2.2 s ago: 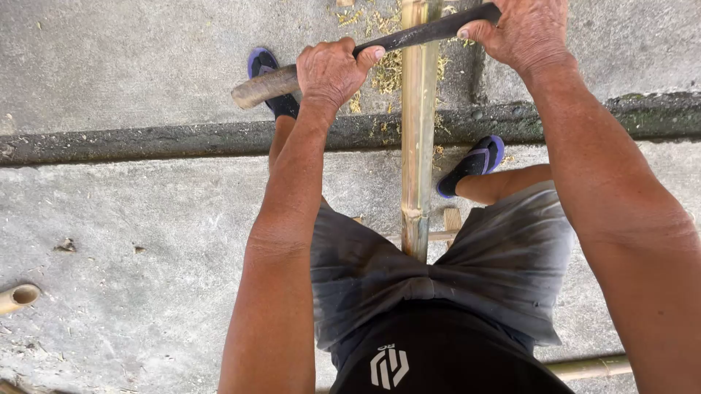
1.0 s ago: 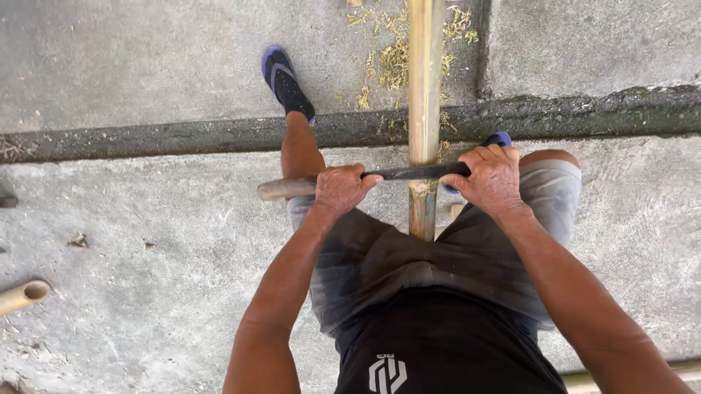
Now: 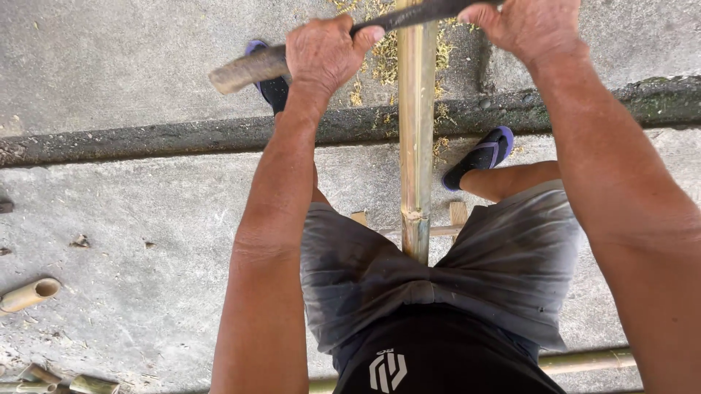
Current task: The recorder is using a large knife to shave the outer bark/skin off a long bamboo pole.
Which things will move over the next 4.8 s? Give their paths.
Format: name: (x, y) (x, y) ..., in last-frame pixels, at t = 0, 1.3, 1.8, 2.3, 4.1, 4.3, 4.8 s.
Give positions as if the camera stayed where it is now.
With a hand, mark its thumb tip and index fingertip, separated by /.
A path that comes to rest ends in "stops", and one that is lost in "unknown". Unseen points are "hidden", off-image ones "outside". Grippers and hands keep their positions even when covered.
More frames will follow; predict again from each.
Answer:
large knife with wooden handle: (389, 21) (398, 177) (393, 21) (408, 77) (407, 25) (297, 54) (408, 120)
left hand: (383, 32)/(347, 38) (392, 188)/(362, 187) (396, 27)/(364, 27) (401, 89)/(367, 95) (404, 40)/(371, 45) (400, 23)/(372, 30) (400, 131)/(370, 132)

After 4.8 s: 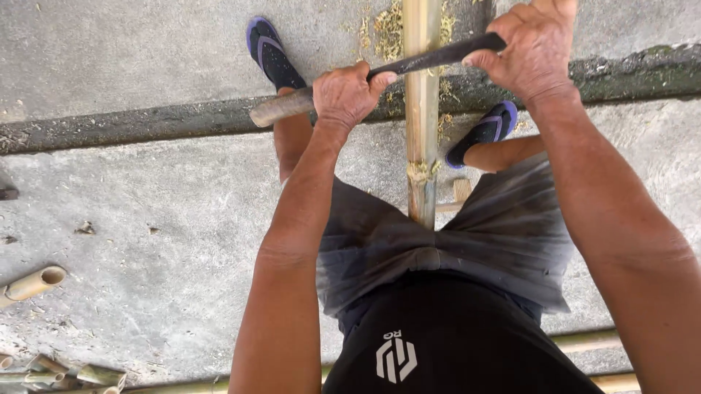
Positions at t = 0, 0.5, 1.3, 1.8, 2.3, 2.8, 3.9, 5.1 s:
large knife with wooden handle: (405, 66) (402, 146) (396, 168) (391, 138) (396, 114) (394, 150) stops
left hand: (397, 76)/(365, 83) (394, 155)/(366, 156) (390, 173)/(361, 172) (392, 142)/(361, 146) (395, 122)/(364, 129) (398, 160)/(368, 161) stops
right hand: (477, 66)/(500, 50) (457, 152)/(487, 130) (450, 176)/(478, 156) (452, 146)/(473, 129) (457, 113)/(483, 100) (454, 154)/(478, 136) (459, 165)/(479, 147) (460, 150)/(482, 134)

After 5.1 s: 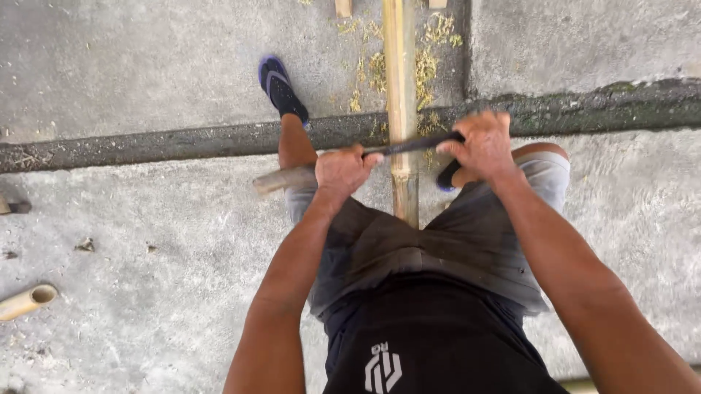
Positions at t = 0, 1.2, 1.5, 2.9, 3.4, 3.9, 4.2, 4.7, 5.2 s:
large knife with wooden handle: (383, 151) (387, 156) (390, 149) outside (392, 20) (389, 103) (384, 164) (387, 93) outside
left hand: (384, 156)/(360, 160) (387, 160)/(366, 165) (389, 154)/(367, 158) outside (382, 28)/(359, 49) (384, 111)/(360, 120) (382, 167)/(358, 171) (381, 101)/(355, 115) outside
right hand: (439, 148)/(458, 133) (441, 160)/(455, 142) (446, 148)/(458, 134) outside (454, 7)/outside (440, 104)/(467, 86) (435, 163)/(458, 148) (438, 91)/(466, 79) outside

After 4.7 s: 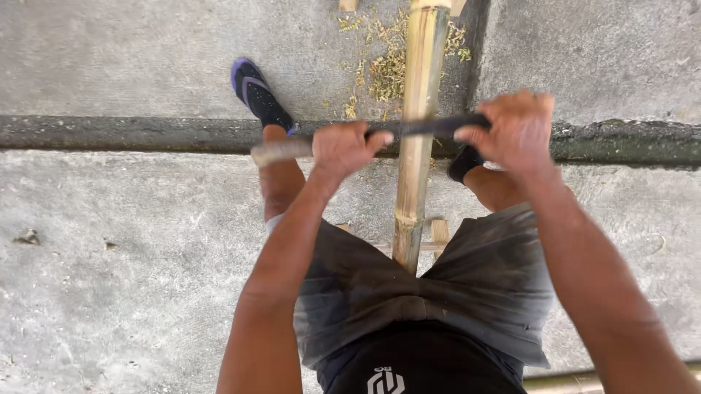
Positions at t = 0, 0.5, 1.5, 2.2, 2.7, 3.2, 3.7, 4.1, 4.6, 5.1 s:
large knife with wooden handle: (399, 129) (416, 7) (418, 7) (412, 92) (412, 127) (410, 137) (406, 152) (408, 155) (405, 170) (400, 180)
left hand: (392, 137)/(360, 146) (403, 21)/(372, 28) (408, 15)/(376, 31) (403, 102)/(373, 107) (404, 136)/(374, 140) (400, 145)/(370, 152) (397, 159)/(367, 166) (398, 163)/(366, 165) (394, 178)/(364, 183) (390, 188)/(360, 186)
right hand: (454, 134)/(482, 125) (489, 13)/outside outside (475, 97)/(497, 87) (469, 133)/(491, 117) (464, 146)/(483, 130) (456, 155)/(484, 154) (458, 159)/(480, 147) (448, 180)/(478, 172) (442, 195)/(468, 183)

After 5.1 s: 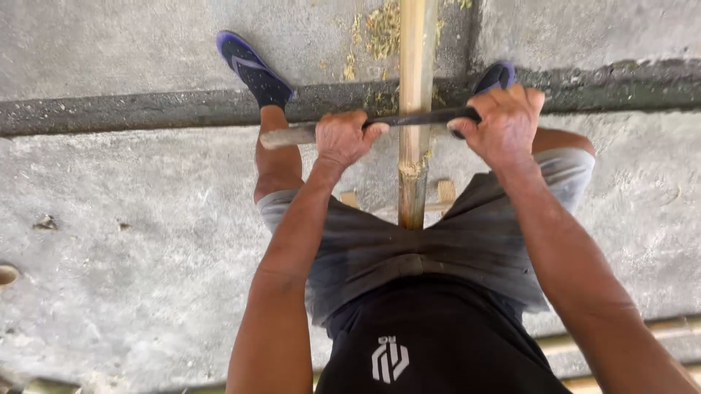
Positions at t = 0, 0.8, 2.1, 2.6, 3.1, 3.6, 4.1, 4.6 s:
large knife with wooden handle: (400, 120) (395, 131) (389, 152) (395, 104) (405, 58) (409, 25) outside outside
left hand: (389, 129)/(359, 131) (390, 138)/(359, 140) (388, 157)/(357, 162) (392, 107)/(359, 114) (393, 79)/(358, 79) (355, 63)/(329, 44) outside outside
right hand: (444, 132)/(473, 118) (445, 137)/(472, 125) (444, 162)/(468, 151) (452, 109)/(481, 93) (465, 60)/(490, 37) (494, 2)/outside outside outside

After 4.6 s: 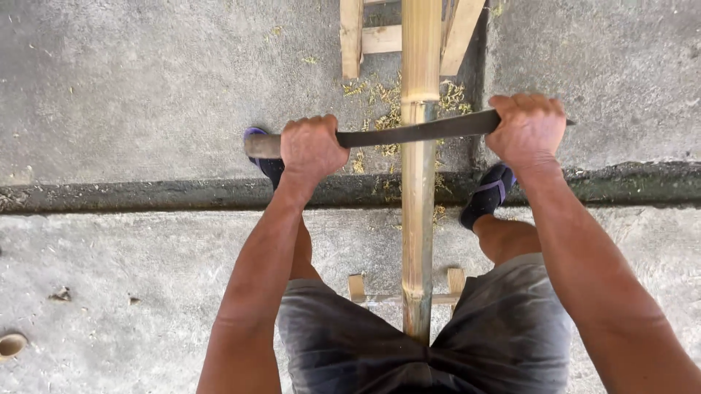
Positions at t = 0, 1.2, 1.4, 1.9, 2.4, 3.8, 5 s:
large knife with wooden handle: (407, 134) (401, 114) (401, 113) (404, 138) (414, 109) (423, 109) (396, 127)
left hand: (349, 132)/(326, 142) (332, 117)/(326, 118) (333, 121)/(323, 122) (343, 141)/(328, 140) (348, 119)/(332, 124) (352, 122)/(341, 118) (341, 127)/(330, 128)
right hand: (492, 95)/(506, 112) (490, 114)/(492, 114) (488, 102)/(492, 107) (496, 112)/(499, 119) (504, 87)/(514, 101) (514, 86)/(524, 89) (489, 124)/(483, 118)

